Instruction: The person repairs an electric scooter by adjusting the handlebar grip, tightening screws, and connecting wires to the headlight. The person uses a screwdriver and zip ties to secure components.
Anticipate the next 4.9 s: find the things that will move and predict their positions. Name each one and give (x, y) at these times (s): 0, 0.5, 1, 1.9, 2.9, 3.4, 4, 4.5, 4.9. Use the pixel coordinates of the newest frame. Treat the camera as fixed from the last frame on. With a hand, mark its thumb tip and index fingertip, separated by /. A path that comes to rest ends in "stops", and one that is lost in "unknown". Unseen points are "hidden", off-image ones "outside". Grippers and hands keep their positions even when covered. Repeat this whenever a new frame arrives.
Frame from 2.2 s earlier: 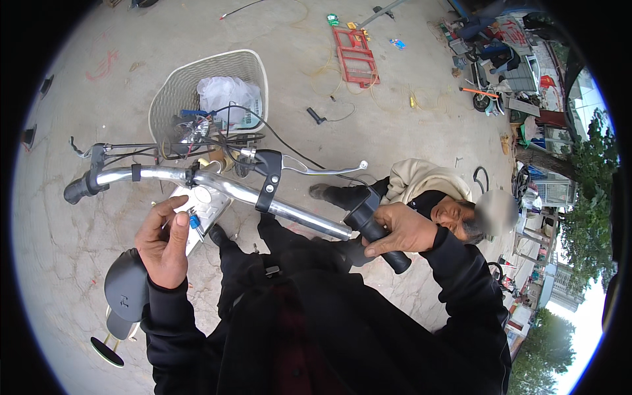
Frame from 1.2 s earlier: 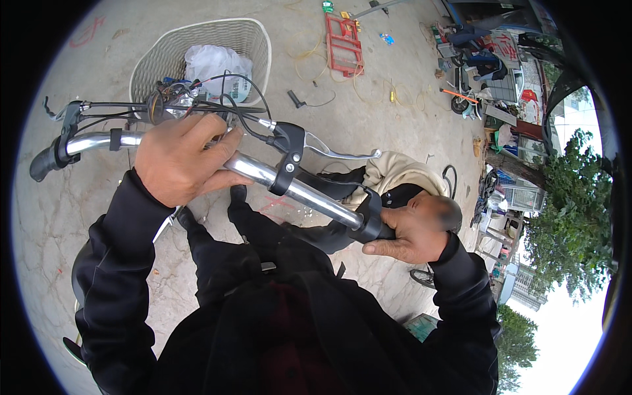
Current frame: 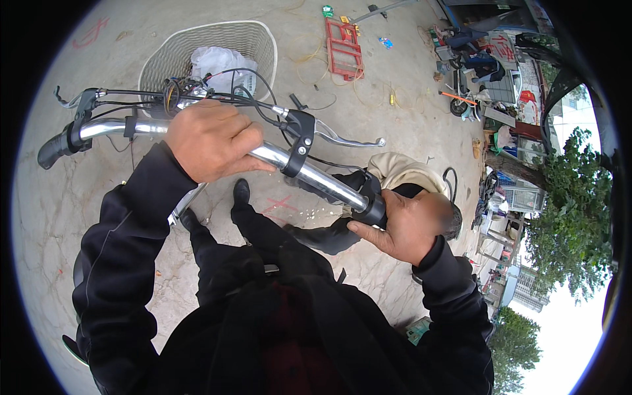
black throttle grip: (381, 210) (345, 188) (333, 181) (308, 186) (327, 203) (293, 172) (313, 189) (320, 185) (304, 179)
chrome scooter handlebar: (217, 135) (208, 135) (207, 135) (199, 142) (192, 133) (193, 139) (196, 140) (193, 137) (175, 131)
left hand: (261, 168)/(240, 140) (259, 173)/(249, 135) (262, 168)/(243, 139) (255, 174)/(244, 137) (289, 142)/(284, 135) (316, 113)/(275, 124) (320, 103)/(275, 119) (321, 100)/(275, 118) (315, 93)/(270, 114)
right hand: (351, 228)/(384, 205) (314, 209)/(353, 187) (298, 204)/(341, 183) (305, 200)/(322, 152) (336, 157)/(338, 141) (285, 202)/(300, 160) (293, 205)/(309, 164) (299, 206)/(330, 157) (289, 202)/(321, 186)

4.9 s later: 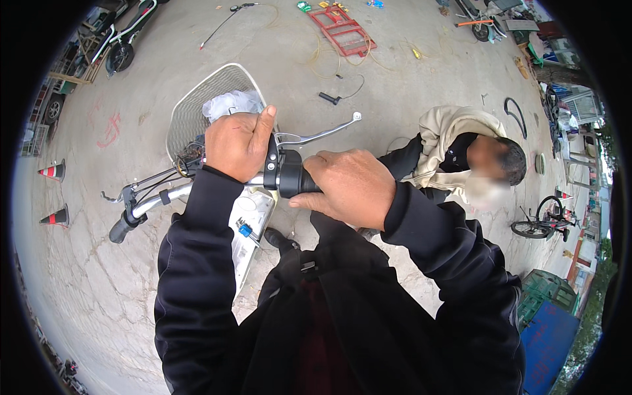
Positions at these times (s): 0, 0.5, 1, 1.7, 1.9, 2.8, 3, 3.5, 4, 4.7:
black throttle grip: (308, 180) (288, 179) (315, 179) (325, 176) (333, 179) stops
chrome scooter handlebar: (202, 185) (194, 189) (213, 181) (213, 175) (204, 189) stops
silver hex key: hidden hidden hidden hidden hidden (294, 268) (297, 263) (285, 229) (279, 203) (274, 196)
left hand: (275, 108)/(257, 141) (269, 110)/(254, 135) (285, 106)/(269, 136) (232, 105)/(230, 100) (168, 222)/(211, 189) (277, 281)/(280, 253) (286, 273)/(287, 250) (253, 227)/(259, 231) (249, 215)/(260, 211) (259, 188)/(277, 174)
right hand: (299, 205)/(326, 179) (289, 210)/(313, 183) (295, 207)/(327, 173) (314, 190)/(338, 150) (307, 264)/(319, 235) (293, 285)/(294, 282) (300, 279)/(299, 273) (273, 239)/(271, 230) (277, 225)/(276, 221) (276, 215)/(277, 215)

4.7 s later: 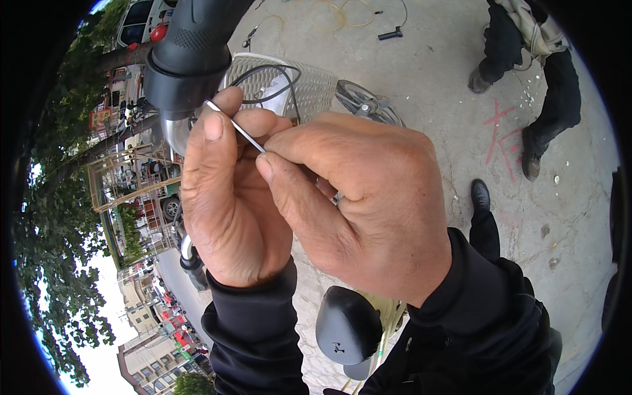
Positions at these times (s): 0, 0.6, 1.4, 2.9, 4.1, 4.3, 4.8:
black throttle grip: (197, 35) (197, 35) (197, 35) (197, 35) (197, 35) (207, 40) (180, 39)
chrome scooter handlebar: (183, 163) (183, 163) (183, 163) (183, 163) (183, 163) (193, 160) (199, 140)
silver hex key: (239, 129) (253, 139) (315, 144) (368, 161) (323, 137) (286, 128) (237, 112)
left hand: (189, 137)/(224, 95) (209, 137)/(239, 112) (280, 114)/(311, 112) (359, 141)/(374, 146) (214, 136)/(142, 111) (246, 103)/(138, 60) (233, 119)/(120, 71)
right hand: (274, 163)/(283, 163) (292, 183)/(307, 178) (316, 197)/(336, 207) (384, 200)/(398, 207) (357, 160)/(346, 140) (339, 138)/(325, 117) (317, 103)/(299, 88)

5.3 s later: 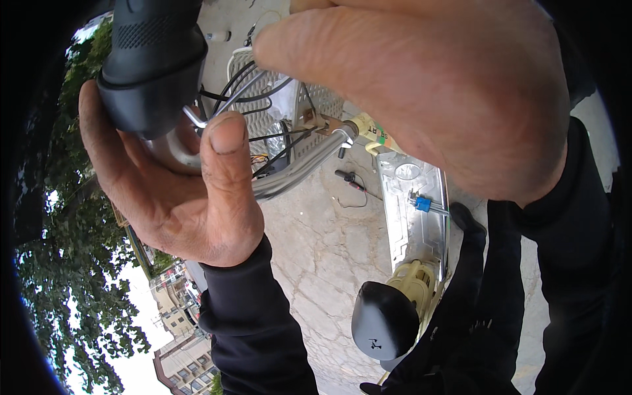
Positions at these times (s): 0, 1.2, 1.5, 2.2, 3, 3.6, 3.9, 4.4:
black throttle grip: (155, 49) (158, 36) (160, 33) (160, 32) outside outside outside (378, 41)
chrome scooter handlebar: (183, 158) (187, 154) (183, 162) (185, 161) (209, 188) (196, 225) (199, 216) (215, 198)
silver hex key: (233, 99) (232, 82) (233, 86) (234, 82) (266, 112) hidden hidden hidden
left hand: (234, 118)/(86, 97) (222, 111)/(95, 94) (212, 113)/(93, 95) (221, 104)/(100, 94) (270, 126)/(135, 97) (211, 133)/(140, 97) (210, 133)/(161, 103) (327, 152)/(367, 126)
right hand: (315, 72)/(290, 57) (321, 67)/(310, 56) (306, 69)/(301, 59) (306, 66)/(299, 44) (284, 112)/(278, 65) (281, 132)/(290, 81) (303, 144)/(311, 96) (323, 163)/(303, 107)

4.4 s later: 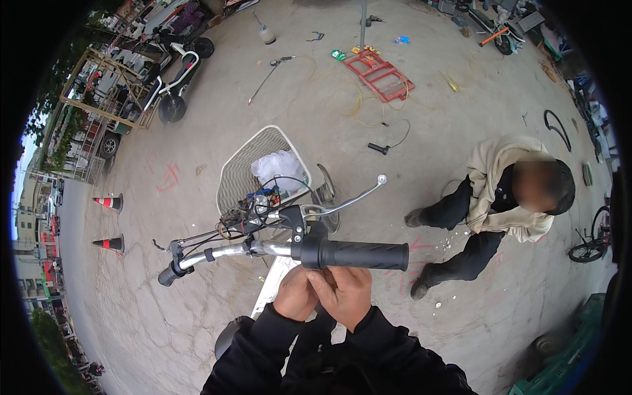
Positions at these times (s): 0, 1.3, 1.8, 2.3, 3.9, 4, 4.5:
black throttle grip: (355, 255) (360, 236) (363, 235) (359, 235) stops
chrome scooter handlebar: (247, 248) (235, 251) stops
silver hex key: hidden hidden (328, 244) (317, 249) stops
left hand: (304, 261)/(325, 263) (337, 248)/(344, 248) (337, 251)/(333, 248) (334, 255)/(325, 252) (338, 256)/(334, 255) stops
right hand: (310, 274)/(318, 253) (343, 260)/(341, 217) (340, 259)/(337, 217) stops

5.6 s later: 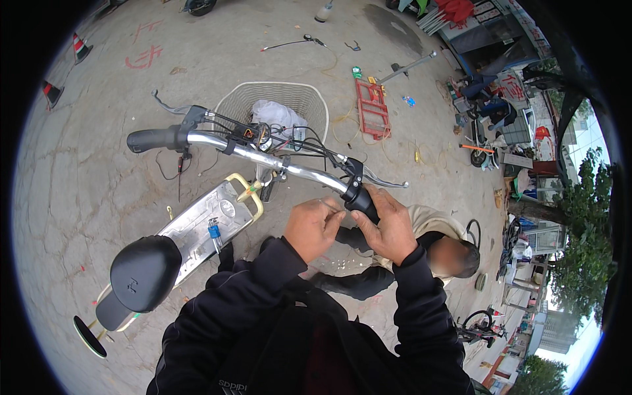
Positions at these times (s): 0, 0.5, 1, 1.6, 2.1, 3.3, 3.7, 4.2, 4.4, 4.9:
black throttle grip: (365, 206) (364, 206) (365, 206) (370, 211) (364, 211) (379, 213) stops
silver hex key: (333, 207) (337, 210) (334, 209) (338, 214) (318, 219) hidden (244, 279) (259, 289) (264, 287) hidden
left hand: (340, 213)/(336, 214) (340, 214)/(337, 214) (342, 216)/(339, 216) (346, 216)/(341, 220) (331, 226)/(327, 228) (278, 275)/(271, 270) (234, 285)/(233, 286) (250, 298)/(251, 303) (259, 291)/(258, 298) (229, 257)/(221, 258)
right hand: (357, 215)/(368, 185) (356, 214)/(367, 184) (357, 214)/(368, 186) (357, 217)/(369, 188) (352, 219)/(367, 189) (281, 259)/(285, 257) (260, 277)/(262, 281) (258, 289)/(258, 294) (261, 287)/(258, 292) (274, 295)/(273, 299)

